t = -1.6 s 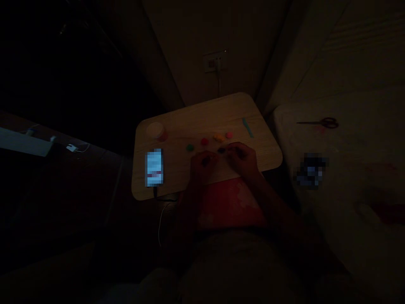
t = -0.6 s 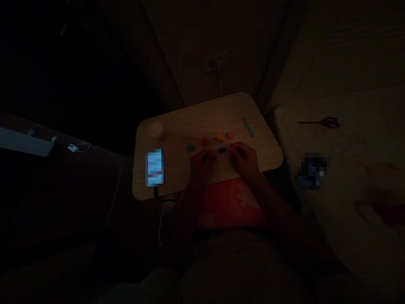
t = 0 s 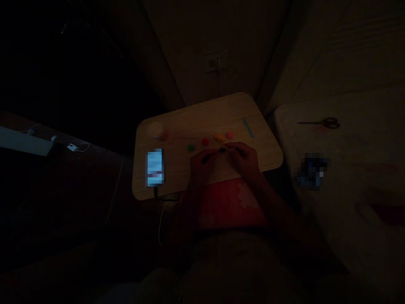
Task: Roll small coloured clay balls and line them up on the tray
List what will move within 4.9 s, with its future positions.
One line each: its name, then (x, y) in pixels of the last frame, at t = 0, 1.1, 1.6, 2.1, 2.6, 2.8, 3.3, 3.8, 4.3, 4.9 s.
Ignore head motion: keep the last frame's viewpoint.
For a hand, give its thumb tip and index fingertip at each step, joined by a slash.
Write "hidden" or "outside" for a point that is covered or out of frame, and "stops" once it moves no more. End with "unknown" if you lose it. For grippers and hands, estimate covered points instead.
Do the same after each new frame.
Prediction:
right hand: (229, 149)/(226, 146) (228, 151)/(224, 150) (224, 155)/(224, 153) (227, 151)/(223, 152) (224, 153)/(222, 150) (225, 151)/(222, 151) (226, 151)/(224, 148) (226, 151)/(226, 151) (229, 149)/(226, 150) (225, 152)/(227, 155)

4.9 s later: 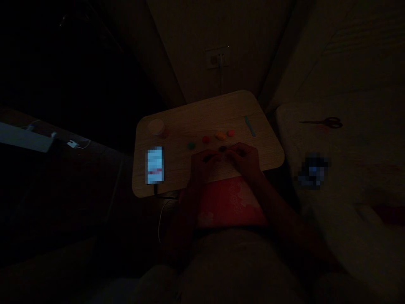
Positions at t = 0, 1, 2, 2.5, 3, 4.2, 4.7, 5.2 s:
left hand: (219, 155)/(219, 157) (221, 155)/(218, 157) (220, 156)/(218, 155) (214, 151)/(218, 149) (214, 152)/(219, 155) (215, 149)/(222, 147) (225, 150)/(225, 148) (222, 148)/(222, 149)
right hand: (225, 151)/(227, 153) (224, 152)/(228, 155) (224, 153)/(228, 152) (232, 146)/(226, 151) (231, 145)/(229, 156) (228, 148)/(227, 146) (229, 148)/(229, 144) (226, 152)/(226, 148)

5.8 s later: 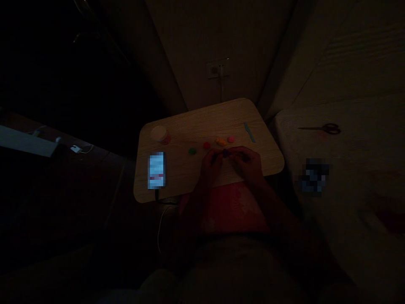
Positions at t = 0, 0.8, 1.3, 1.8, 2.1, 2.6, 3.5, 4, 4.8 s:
left hand: (225, 154)/(222, 155) (225, 155)/(219, 158) (225, 156)/(220, 158) (220, 156)/(223, 151) (223, 156)/(222, 153) (223, 157)/(221, 155) (221, 157)/(221, 157) (222, 157)/(222, 155) (215, 154)/(209, 151)

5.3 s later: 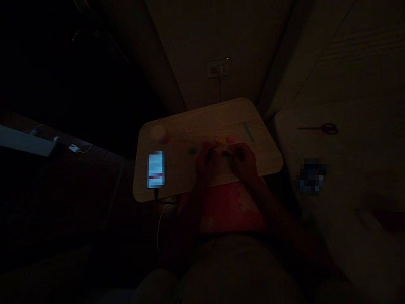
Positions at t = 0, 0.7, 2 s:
left hand: (217, 151)/(215, 148) (226, 159)/(224, 155) (229, 161)/(228, 158)
right hand: (234, 155)/(232, 150) (225, 158)/(225, 156) (227, 158)/(227, 162)

